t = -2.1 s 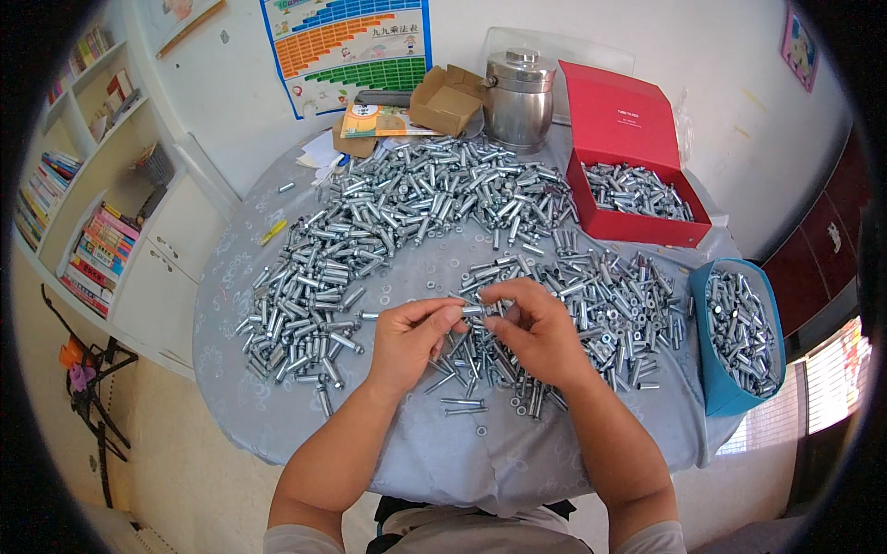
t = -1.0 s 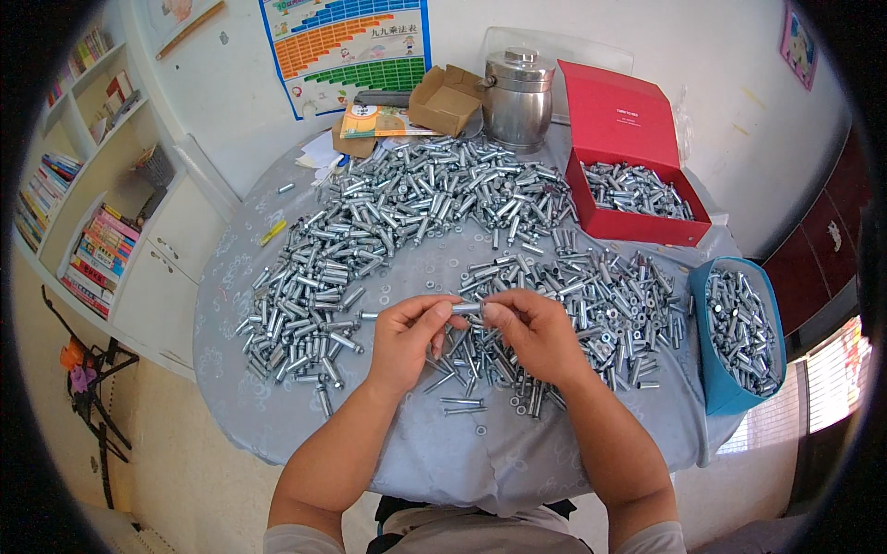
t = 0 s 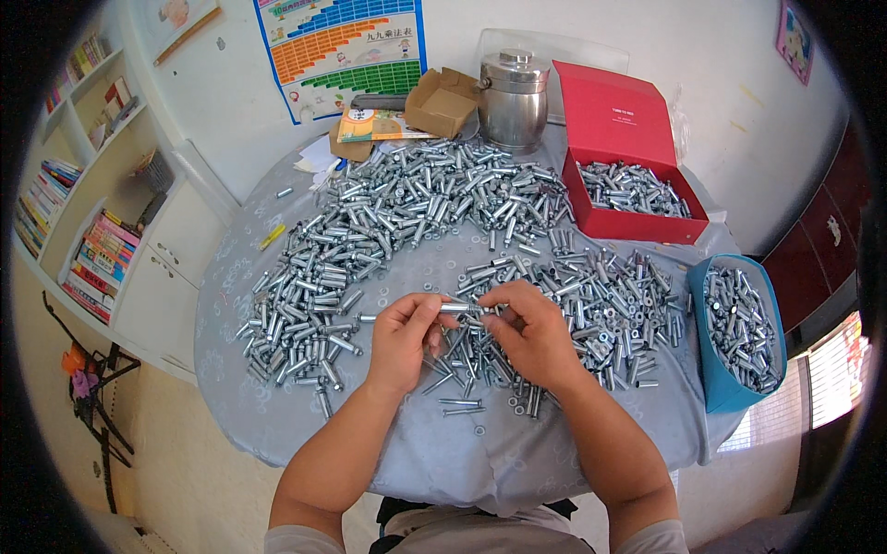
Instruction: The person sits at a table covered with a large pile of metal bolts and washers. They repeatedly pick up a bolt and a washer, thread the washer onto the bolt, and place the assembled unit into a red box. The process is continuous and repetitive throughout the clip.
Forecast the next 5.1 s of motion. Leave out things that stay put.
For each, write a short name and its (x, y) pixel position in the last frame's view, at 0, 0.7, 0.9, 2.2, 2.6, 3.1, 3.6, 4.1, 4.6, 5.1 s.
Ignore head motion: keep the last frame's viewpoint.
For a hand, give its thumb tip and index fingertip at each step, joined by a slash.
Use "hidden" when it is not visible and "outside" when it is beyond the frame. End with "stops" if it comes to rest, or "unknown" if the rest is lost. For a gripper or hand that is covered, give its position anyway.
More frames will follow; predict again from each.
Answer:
silver sleeve anchor bolt: (456, 307) (472, 316) (505, 287) hidden hidden hidden hidden hidden hidden hidden
silver sleeve anchor bolt: (369, 319) (369, 319) (369, 319) (466, 307) stops
left hand: (432, 298)/(446, 300) (454, 310)/(454, 312) (455, 313)/(455, 311) (443, 305)/(451, 295) (437, 305)/(446, 296) (444, 311)/(453, 300) (445, 313)/(453, 302) (445, 310)/(455, 303) (436, 303)/(443, 307) (444, 307)/(451, 298)
right hand: (489, 319)/(486, 296) (488, 320)/(487, 297) (512, 298)/(515, 284) (488, 310)/(487, 304) (484, 314)/(486, 299) (485, 318)/(487, 295) (485, 317)/(487, 296) (489, 314)/(487, 295) (493, 317)/(488, 290) (487, 320)/(485, 298)

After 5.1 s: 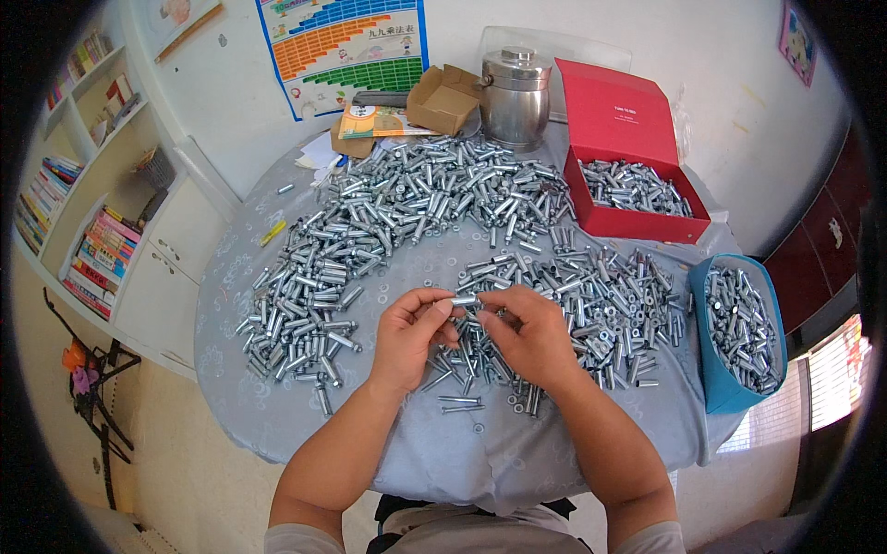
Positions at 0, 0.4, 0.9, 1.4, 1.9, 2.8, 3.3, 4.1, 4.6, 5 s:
silver sleeve anchor bolt: (464, 301) (496, 289) hidden hidden hidden hidden hidden hidden hidden hidden
silver sleeve anchor bolt: (344, 342) (344, 342) (350, 340) (355, 338) (464, 317) (469, 301) stops
left hand: (444, 304)/(451, 295) (442, 302)/(449, 294) (408, 332)/(416, 314) (348, 340)/(352, 325) (453, 327)/(456, 304) (452, 303)/(464, 299) (453, 304)/(464, 297) (452, 305)/(464, 299) (451, 306)/(459, 296) (451, 304)/(452, 303)
right hand: (487, 317)/(485, 295) (501, 304)/(505, 288) (499, 307)/(498, 294) (494, 306)/(493, 296) (489, 305)/(492, 302) (493, 308)/(503, 261) (492, 309)/(491, 292) stops

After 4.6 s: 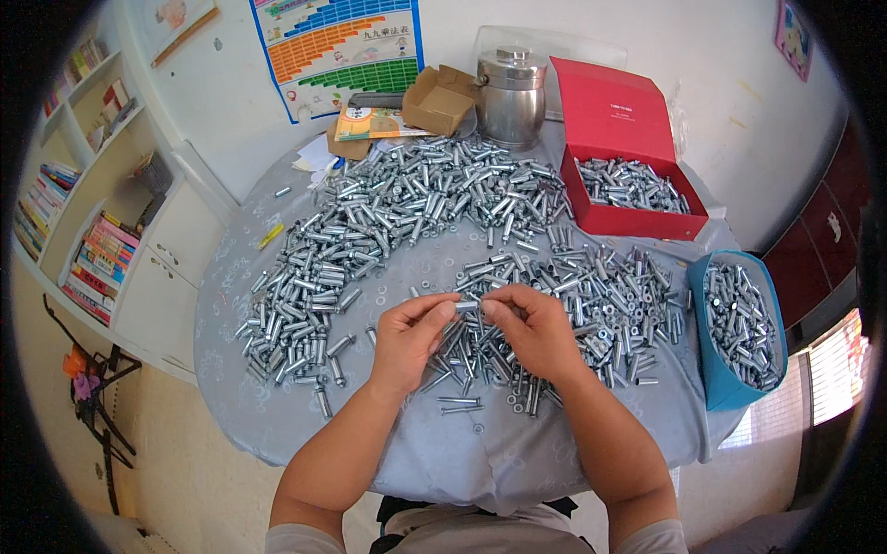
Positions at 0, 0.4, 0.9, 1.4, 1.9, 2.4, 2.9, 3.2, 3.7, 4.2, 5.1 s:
silver sleeve anchor bolt: (340, 345) (340, 345) (340, 345) (340, 345) (340, 345) (345, 340) (351, 335) (456, 317) (478, 298) (470, 301) (468, 297)
left hand: (449, 307)/(457, 297) (449, 305)/(450, 304) (436, 295)/(441, 310) (450, 305)/(451, 301) (450, 304)/(452, 306) (398, 302)/(399, 296) (351, 341)/(347, 327) (452, 327)/(454, 305) (452, 299)/(459, 288) stops
right hand: (485, 312)/(487, 293) (491, 315)/(487, 298) (494, 310)/(488, 287) (495, 310)/(484, 283) (486, 316)/(485, 295) (511, 294)/(514, 273) (501, 298)/(504, 284) (486, 306)/(485, 307) (496, 293)/(491, 291) (489, 311)/(489, 287) (501, 298)/(502, 276)

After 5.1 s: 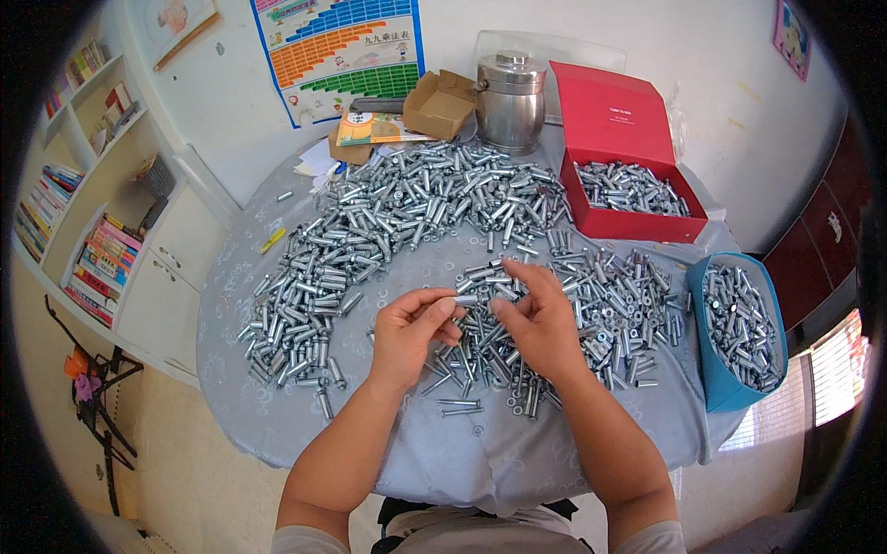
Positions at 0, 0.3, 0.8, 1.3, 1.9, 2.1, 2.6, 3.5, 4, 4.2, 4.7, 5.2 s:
silver sleeve anchor bolt: (371, 337) (371, 337) (371, 337) (371, 337) (402, 329) (466, 303) (478, 299) (473, 300) (470, 297) (469, 297) (516, 278) hidden
left hand: (447, 303)/(453, 292) (450, 306)/(454, 295) (448, 303)/(453, 303) (396, 280)/(400, 274) (399, 334)/(389, 326) (444, 308)/(444, 298) (458, 301)/(459, 296) (455, 300)/(457, 299) (454, 301)/(455, 295) (460, 304)/(459, 296) (465, 302)/(468, 295) (411, 344)/(407, 331)
right hand: (500, 302)/(501, 280) (494, 311)/(490, 297) (498, 309)/(497, 289) (515, 292)/(518, 276) (507, 294)/(507, 287) (497, 297)/(494, 308) (496, 307)/(494, 296) (497, 302)/(500, 283) (489, 318)/(488, 293) (490, 319)/(488, 293) (519, 292)/(523, 276) (487, 312)/(490, 295)

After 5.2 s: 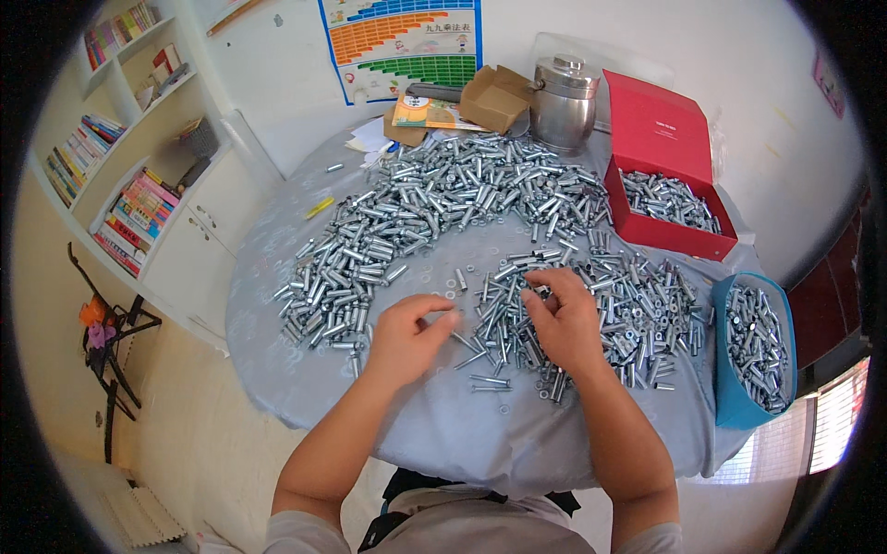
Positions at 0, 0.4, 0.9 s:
left hand: (452, 318)/(449, 306) (366, 366)/(348, 356) (354, 359)/(347, 339)
right hand: (529, 296)/(533, 280) (474, 319)/(476, 304) (398, 351)/(404, 335)

